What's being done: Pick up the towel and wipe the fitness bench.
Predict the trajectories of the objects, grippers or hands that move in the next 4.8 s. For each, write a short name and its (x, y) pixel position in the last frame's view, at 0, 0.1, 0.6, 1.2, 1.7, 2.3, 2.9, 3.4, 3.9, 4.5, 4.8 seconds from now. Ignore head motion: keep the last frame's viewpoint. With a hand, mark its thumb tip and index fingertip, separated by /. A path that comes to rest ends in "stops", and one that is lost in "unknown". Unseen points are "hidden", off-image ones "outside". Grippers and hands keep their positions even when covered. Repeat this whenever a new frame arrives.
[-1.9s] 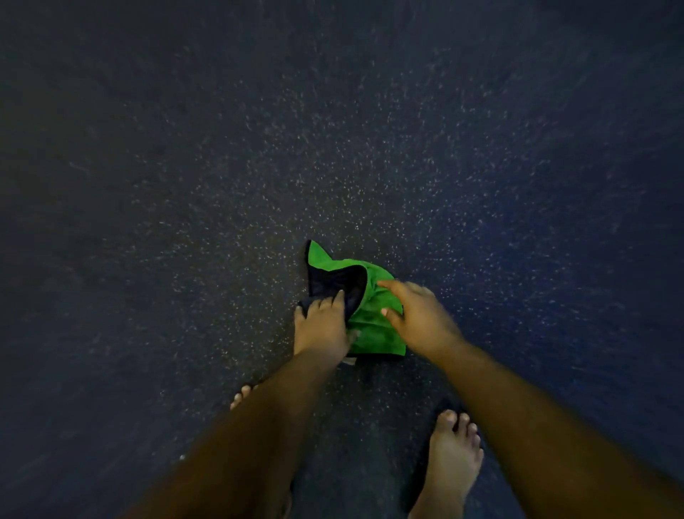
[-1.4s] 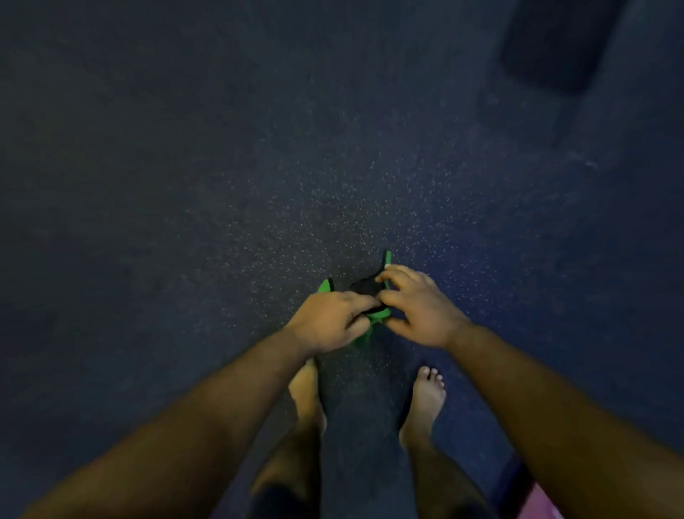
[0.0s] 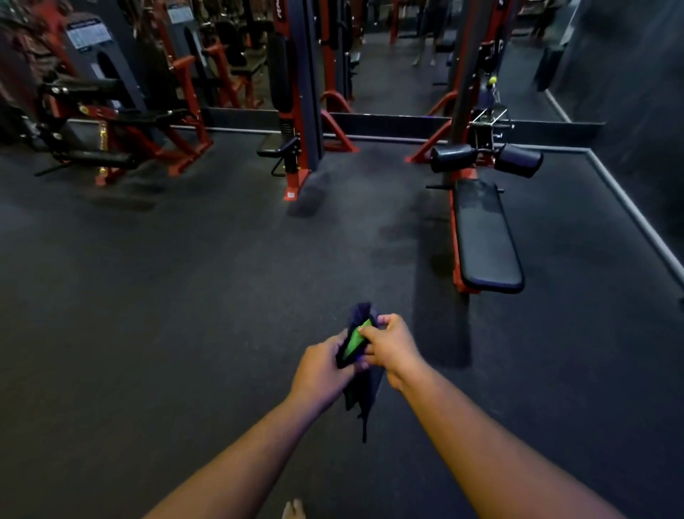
green and dark grey towel: (361, 364) (355, 348) (325, 260) (370, 189) (404, 159) (429, 149) (510, 218) (514, 239) (500, 250) (503, 257) (502, 269)
left hand: (367, 367)/(361, 341) (340, 335)/(350, 316) (328, 243)/(348, 237) (371, 168)/(388, 164) (389, 145)/(398, 137) (432, 135)/(434, 139) (483, 207)/(479, 209) (495, 244)/(498, 240) (482, 241)/(484, 237) (480, 251)/(487, 244) (482, 250)/(488, 243)
right hand: (362, 331)/(372, 324) (365, 314)/(375, 298) (370, 265)/(370, 263) (388, 198)/(386, 192) (423, 147)/(431, 143) (448, 147)/(463, 149) (504, 213)/(507, 212) (528, 236)/(533, 234) (486, 243)/(507, 247) (497, 248)/(516, 253) (500, 265)/(516, 269)

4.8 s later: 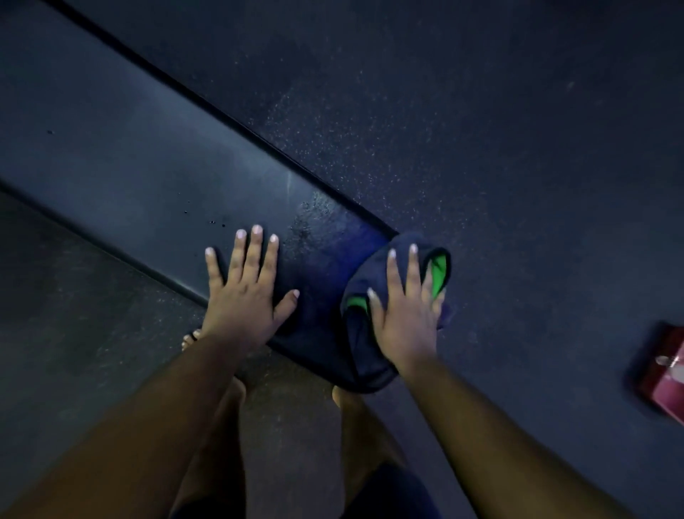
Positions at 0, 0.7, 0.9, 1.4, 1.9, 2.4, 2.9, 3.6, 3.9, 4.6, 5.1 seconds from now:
green and dark grey towel: (393, 305) (345, 240) (372, 262) (297, 195) (284, 232) (327, 339) (395, 322) (396, 306) (297, 288) (343, 258) (258, 169)
left hand: (294, 290)/(268, 239) (294, 288)/(265, 233) (294, 288)/(265, 233) (298, 288)/(269, 237) (348, 325)/(299, 347) (384, 336)/(340, 400) (437, 364)/(384, 421) (420, 341)/(374, 386) (393, 332)/(351, 383) (390, 293)/(345, 336) (332, 244)/(280, 282)
right hand: (372, 288)/(397, 253) (306, 242)/(315, 190) (344, 278)/(369, 225) (283, 218)/(259, 168) (284, 274)/(242, 226) (348, 364)/(300, 365) (418, 331)/(377, 350) (414, 337)/(363, 334) (306, 323)/(257, 305) (364, 266)/(319, 276) (250, 188)/(207, 160)

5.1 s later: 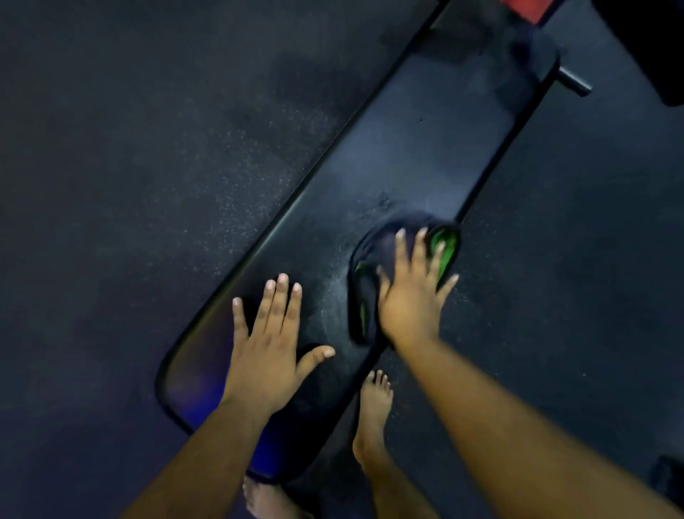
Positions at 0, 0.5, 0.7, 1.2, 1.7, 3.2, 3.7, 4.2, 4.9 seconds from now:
green and dark grey towel: (401, 273) (419, 208) (416, 200) (385, 228) (344, 189) (471, 52) (455, 34) (493, 32) (506, 104)
left hand: (329, 345)/(292, 290) (355, 279)/(318, 232) (354, 277)/(318, 232) (352, 285)/(314, 234) (348, 277)/(316, 242) (423, 133)/(402, 95) stops
right hand: (384, 265)/(407, 230) (377, 196)/(426, 164) (378, 212)/(402, 166) (352, 238)/(358, 194) (325, 209)/(308, 179) (446, 42)/(461, 17) (440, 16)/outside (454, 18)/(477, 2) (483, 94)/(524, 77)

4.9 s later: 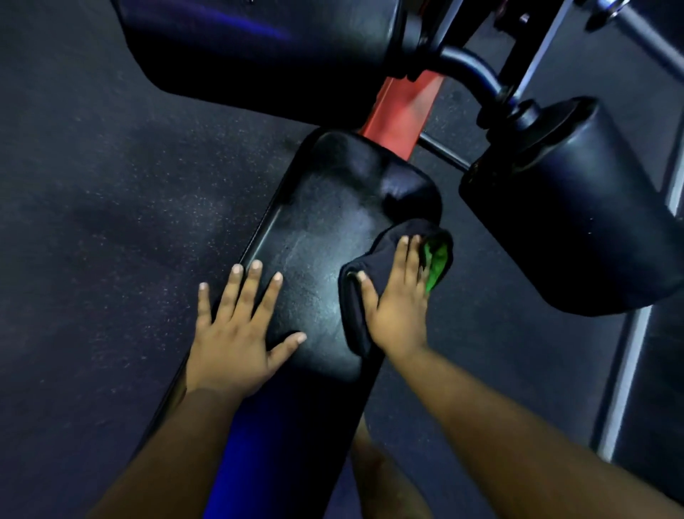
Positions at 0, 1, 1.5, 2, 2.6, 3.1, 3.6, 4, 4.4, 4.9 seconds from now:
green and dark grey towel: (391, 280) (347, 181) (280, 256) (367, 246) (396, 267) (366, 257) (291, 273) (251, 349) outside outside
left hand: (297, 336)/(272, 277) (299, 330)/(271, 274) (276, 331)/(221, 276) (300, 355)/(273, 295) (300, 357)/(275, 295) (253, 438)/(227, 367) (210, 518)/(172, 440) outside outside outside
right hand: (364, 273)/(408, 241) (311, 160)/(340, 125) (229, 273)/(238, 220) (347, 254)/(362, 208) (377, 266)/(396, 221) (342, 260)/(363, 217) (249, 269)/(278, 225) (221, 367)/(217, 314) outside/(191, 503) outside

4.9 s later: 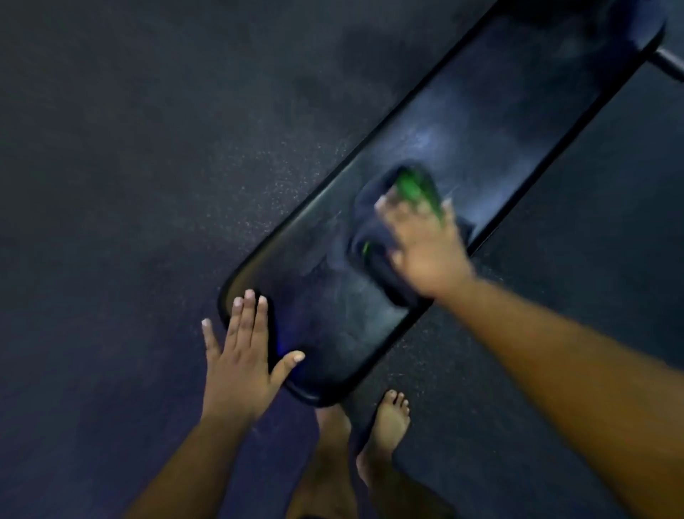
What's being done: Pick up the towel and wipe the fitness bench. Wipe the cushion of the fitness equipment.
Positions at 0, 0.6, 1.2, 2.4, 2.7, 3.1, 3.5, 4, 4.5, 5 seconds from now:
green and dark grey towel: (406, 235) (333, 237) (311, 362) hidden hidden hidden hidden hidden hidden hidden
left hand: (299, 350)/(260, 301) (258, 357)/(210, 300) (239, 393)/(213, 327) unknown
right hand: (389, 245)/(386, 196) (298, 244)/(316, 201) (326, 410)/(281, 379) unknown

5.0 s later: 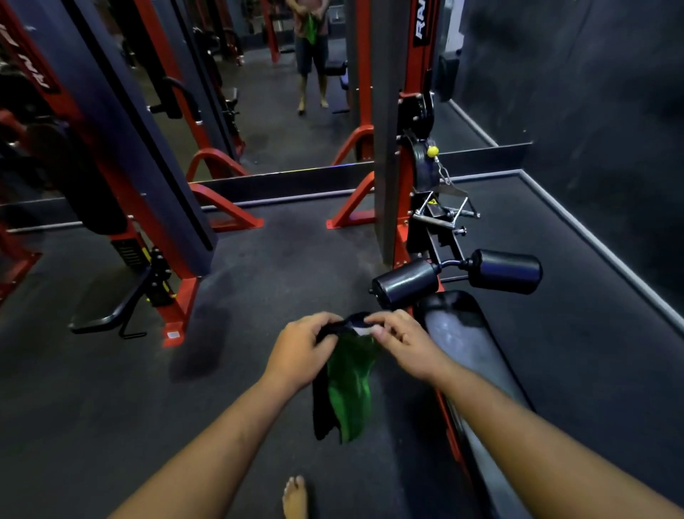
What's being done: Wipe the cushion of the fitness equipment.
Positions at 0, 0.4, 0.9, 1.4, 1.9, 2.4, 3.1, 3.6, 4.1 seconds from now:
green and dark grey towel: (345, 375) (329, 304) (348, 256) (365, 280) (409, 251) (409, 266) (421, 268) (418, 269) (405, 275)
left hand: (332, 335)/(342, 321) (292, 280)/(301, 269) (326, 243)/(333, 241) (356, 266)/(358, 247) (397, 236)/(395, 233) (389, 261)/(398, 263) (396, 261)/(403, 258) (385, 262)/(386, 258) (378, 259)/(382, 255)
right hand: (369, 330)/(369, 318) (368, 294)/(380, 286) (362, 203)/(350, 219) (377, 284)/(398, 273) (424, 258)/(433, 258) (397, 261)/(422, 271) (415, 259)/(439, 263) (400, 264)/(413, 257) (384, 273)/(394, 269)

